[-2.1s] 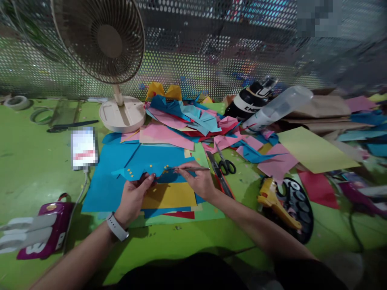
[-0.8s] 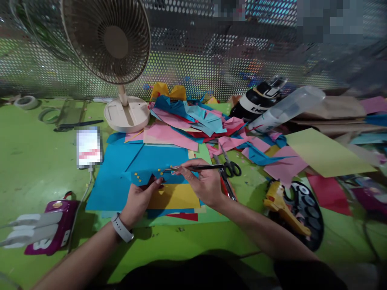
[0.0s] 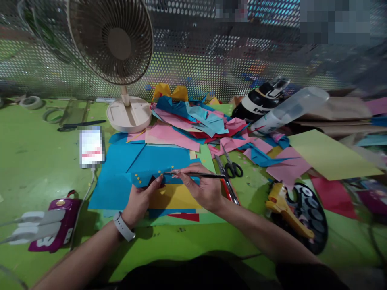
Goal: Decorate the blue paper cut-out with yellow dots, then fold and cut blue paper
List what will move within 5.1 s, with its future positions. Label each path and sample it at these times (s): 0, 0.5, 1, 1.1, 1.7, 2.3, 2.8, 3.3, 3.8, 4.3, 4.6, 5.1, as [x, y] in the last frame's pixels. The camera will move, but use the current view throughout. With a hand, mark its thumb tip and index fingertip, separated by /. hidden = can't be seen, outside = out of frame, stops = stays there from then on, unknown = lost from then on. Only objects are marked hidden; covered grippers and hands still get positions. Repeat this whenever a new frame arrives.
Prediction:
metal tweezers: [197, 175] [195, 175] [183, 167] [185, 166] [182, 170] [184, 169] [183, 170] [187, 163] [183, 163] stops
left hand: [163, 179]/[162, 174] [164, 179]/[164, 181] [167, 181]/[166, 182] [166, 182]/[166, 181] [168, 184]/[169, 181] [172, 188]/[171, 178] [168, 185]/[168, 184] [169, 186]/[168, 185] [169, 186]/[167, 182] [171, 187]/[170, 182] [170, 186]/[167, 183] [169, 186]/[166, 182]
right hand: [179, 175]/[177, 175] [181, 176]/[178, 175] [174, 175]/[167, 166] [172, 176]/[167, 166] [173, 180]/[166, 172] [174, 178]/[168, 169] [173, 180]/[166, 172] [177, 172]/[171, 163] [172, 180]/[168, 162] stops

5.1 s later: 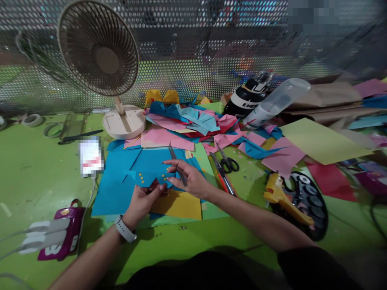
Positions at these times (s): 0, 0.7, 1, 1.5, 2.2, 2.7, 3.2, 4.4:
metal tweezers: [177, 164] [177, 164] [175, 165] [175, 172] [177, 172] [178, 171] [183, 169] [179, 168]
right hand: [169, 181]/[163, 164] [168, 181]/[163, 165] [168, 182]/[162, 167] [171, 181]/[159, 178] [170, 180]/[161, 178] [168, 182]/[162, 177] [175, 176]/[166, 172] [169, 179]/[163, 173]

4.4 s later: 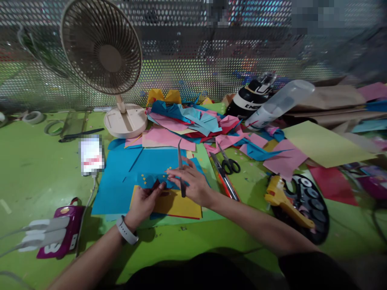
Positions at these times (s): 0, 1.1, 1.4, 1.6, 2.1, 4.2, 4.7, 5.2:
metal tweezers: [181, 168] [203, 175] [194, 171] stops
yellow hot glue gun: [284, 199] [284, 199] [284, 199] [284, 198] [283, 196] [190, 184] stops
left hand: [167, 186]/[167, 182] [162, 181]/[162, 182] [163, 180]/[163, 181] [162, 180]/[162, 181] [163, 180]/[164, 182] [165, 183]/[165, 184] stops
right hand: [170, 179]/[164, 173] [202, 173]/[192, 166] [229, 187]/[212, 180] [254, 177]/[243, 170] [289, 210]/[288, 201] [183, 195]/[190, 203] [184, 194]/[195, 205] [183, 198]/[193, 201]

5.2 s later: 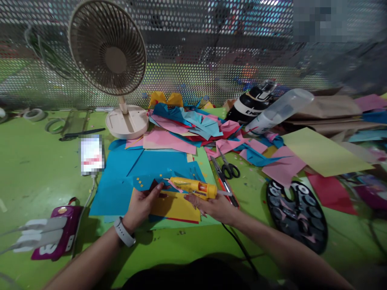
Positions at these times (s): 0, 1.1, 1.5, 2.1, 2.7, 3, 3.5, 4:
metal tweezers: [195, 174] [195, 174] [195, 174] [195, 174] [195, 174] [195, 174] [195, 174] [187, 191]
yellow hot glue gun: [195, 188] [195, 189] [194, 189] [218, 201] [293, 206] [296, 213] stops
left hand: [165, 185]/[165, 186] [165, 186]/[165, 187] [165, 186]/[165, 186] [165, 186]/[165, 184] [164, 183]/[163, 178] [162, 182]/[162, 180] [157, 180]/[158, 180] [158, 181]/[159, 182]
right hand: [184, 201]/[193, 204] [184, 201]/[180, 196] [184, 199]/[180, 195] [212, 205]/[217, 201] [293, 217]/[299, 207] [254, 204]/[252, 196] [214, 196]/[201, 192] [200, 190]/[193, 189]

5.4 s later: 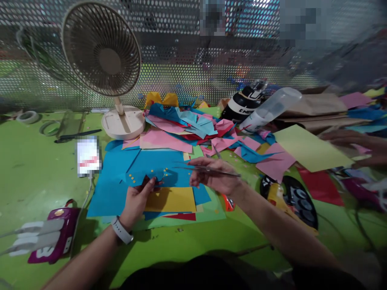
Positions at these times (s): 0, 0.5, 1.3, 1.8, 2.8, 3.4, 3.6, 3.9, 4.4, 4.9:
metal tweezers: [209, 170] [195, 166] [195, 173] [193, 176] [188, 174] [192, 173] [191, 175] [190, 178] stops
right hand: [203, 170]/[185, 167] [189, 162]/[183, 170] [187, 170]/[183, 174] [182, 178]/[179, 178] [178, 174]/[173, 171] [182, 171]/[180, 168] [180, 172]/[179, 170] [179, 174]/[178, 172] stops

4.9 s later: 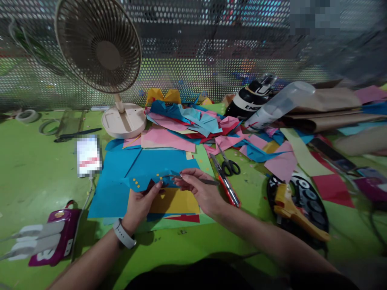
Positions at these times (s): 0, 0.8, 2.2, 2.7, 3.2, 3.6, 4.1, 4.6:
metal tweezers: [195, 180] [195, 180] [201, 176] [192, 184] [192, 186] [194, 186] [197, 185] [196, 188]
yellow hot glue gun: [293, 209] [293, 209] [293, 209] [293, 209] [293, 209] [293, 209] [293, 209] [289, 201]
left hand: [163, 184]/[162, 182] [162, 183]/[161, 181] [163, 184]/[164, 184] [168, 191]/[168, 189] [170, 192]/[170, 187] [171, 195]/[170, 187] [164, 185]/[162, 183] [164, 184]/[163, 181]
right hand: [182, 175]/[182, 174] [182, 179]/[182, 177] [193, 171]/[186, 170] [176, 182]/[171, 178] [175, 187]/[170, 183] [176, 185]/[171, 180] [196, 183]/[184, 180] [294, 205]/[288, 192]

